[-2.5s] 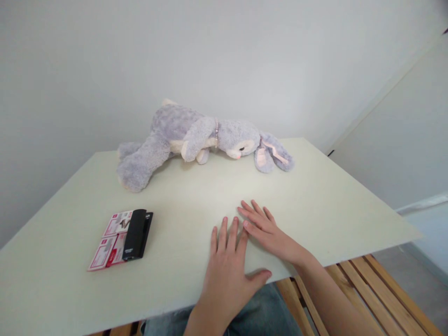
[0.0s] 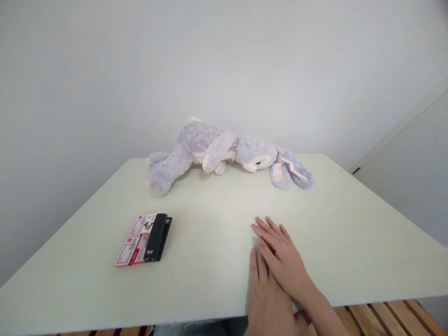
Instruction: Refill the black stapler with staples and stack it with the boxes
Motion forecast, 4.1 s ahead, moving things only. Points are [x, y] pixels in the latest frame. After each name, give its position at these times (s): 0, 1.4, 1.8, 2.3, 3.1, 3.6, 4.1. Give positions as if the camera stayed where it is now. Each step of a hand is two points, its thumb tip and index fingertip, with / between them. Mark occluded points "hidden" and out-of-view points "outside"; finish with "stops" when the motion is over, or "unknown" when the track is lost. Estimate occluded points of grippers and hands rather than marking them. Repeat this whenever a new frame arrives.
black stapler: [158, 237] [158, 237] [165, 240] [221, 227] [220, 228] [227, 226] [238, 225]
left hand: [303, 311]/[291, 249] [221, 283]/[222, 249] [210, 280]/[220, 268] [213, 268]/[215, 243] [213, 267]/[212, 242] [212, 264]/[212, 237] [177, 258]/[164, 234]
right hand: [260, 241]/[252, 227] [200, 238]/[201, 219] [157, 230]/[168, 217] [207, 234]/[206, 226] [205, 237]/[210, 223] [236, 208]/[231, 208] [287, 225]/[279, 220]

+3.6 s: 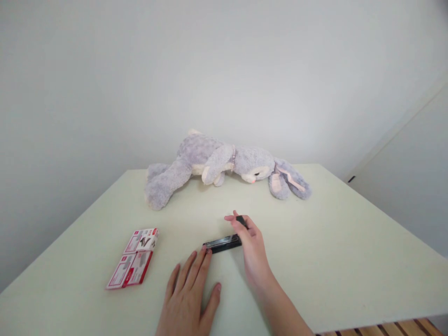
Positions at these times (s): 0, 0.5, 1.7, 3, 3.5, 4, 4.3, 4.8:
black stapler: [227, 241] [239, 239] [239, 239] [239, 239] [239, 239] [239, 239] [238, 239] [250, 253]
red and white staple box with staple picture: [138, 268] [138, 268] [243, 270] [228, 275] [247, 272] [243, 276] [238, 280] [238, 280]
left hand: [213, 284]/[213, 253] [175, 277]/[163, 251] [222, 283]/[226, 259] [222, 285]/[226, 258] [219, 278]/[221, 257] [217, 267]/[219, 256] [212, 254]/[211, 242] [220, 271]/[222, 257]
right hand: [237, 222]/[232, 222] [289, 239]/[281, 233] [259, 262]/[268, 274] [238, 264]/[238, 273] [262, 268]/[253, 257] [251, 277]/[245, 267] [241, 272]/[237, 273] [234, 261]/[229, 265]

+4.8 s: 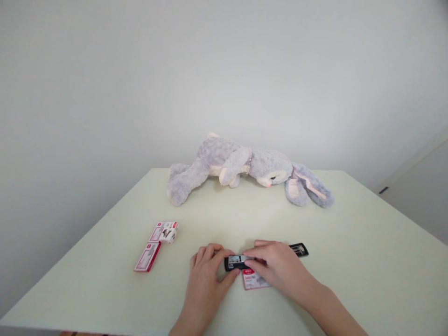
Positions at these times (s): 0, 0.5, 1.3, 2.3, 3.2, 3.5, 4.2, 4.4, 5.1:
black stapler: [265, 256] [265, 256] [245, 256] [267, 256] [263, 258] stops
red and white staple box with staple picture: [255, 280] [255, 280] [255, 280] [212, 286] [250, 269] [251, 269] [247, 271] stops
red-bordered white staple box: [148, 256] [148, 256] [148, 256] [148, 256] [148, 256] [148, 256] [171, 264] [177, 266] [254, 267]
left hand: [234, 270]/[236, 257] [234, 269]/[235, 256] [233, 268]/[234, 255] [210, 300]/[227, 260] [259, 296]/[250, 258] [262, 299]/[253, 258] unknown
right hand: [248, 261]/[244, 265] [252, 275]/[243, 266] [252, 263]/[254, 259] [268, 250]/[264, 239] [267, 253]/[260, 243] [265, 255]/[257, 245] stops

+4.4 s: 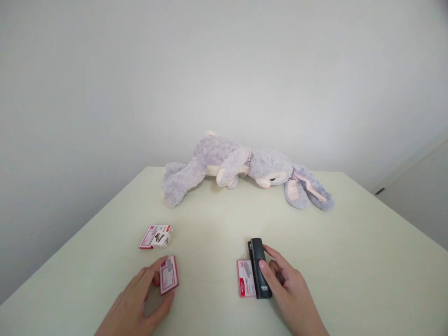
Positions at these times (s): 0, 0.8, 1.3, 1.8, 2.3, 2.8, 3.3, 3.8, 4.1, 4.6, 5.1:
black stapler: [259, 268] [259, 267] [260, 269] [260, 268] [259, 268] [260, 267] [261, 267] [260, 266] [260, 266] [283, 258] [331, 244]
red-bordered white staple box: [169, 274] [253, 280] [256, 282] [256, 282] [256, 282] [256, 282] hidden hidden hidden hidden hidden
red-bordered white staple box: [148, 236] [148, 236] [150, 237] [157, 258] [221, 269] [251, 277] [250, 276] [249, 277] [248, 277] [273, 268] [323, 252]
small white staple remover box: [162, 235] [162, 235] [162, 235] [162, 235] [162, 235] [162, 235] [162, 235] [200, 233] [243, 245] [266, 240] [307, 228]
left hand: [168, 289]/[168, 259] [252, 299]/[260, 269] [149, 242]/[154, 227] [167, 267]/[148, 249] [221, 280]/[219, 246] [246, 302]/[243, 247] [243, 289]/[239, 260] [201, 229]/[197, 231] [243, 242]/[243, 244] [262, 260]/[270, 249] [305, 247]/[308, 240]
right hand: [263, 263]/[260, 250] [263, 264]/[259, 251] [264, 263]/[260, 253] [263, 263]/[259, 252] [263, 262]/[259, 253] [263, 262]/[258, 256] [264, 262]/[259, 254] [265, 281]/[275, 249] [262, 308]/[261, 255] [280, 287]/[273, 255] [340, 273]/[337, 233]

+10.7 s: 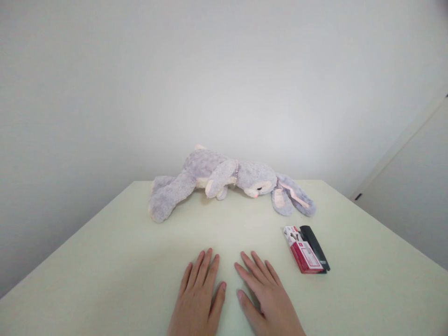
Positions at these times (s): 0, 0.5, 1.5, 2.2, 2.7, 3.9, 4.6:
right hand: [242, 292]/[235, 265] [242, 291]/[235, 264] [243, 293]/[236, 265] [243, 294]/[235, 265] [243, 293]/[235, 265] [243, 293]/[235, 265] [257, 291]/[248, 262]

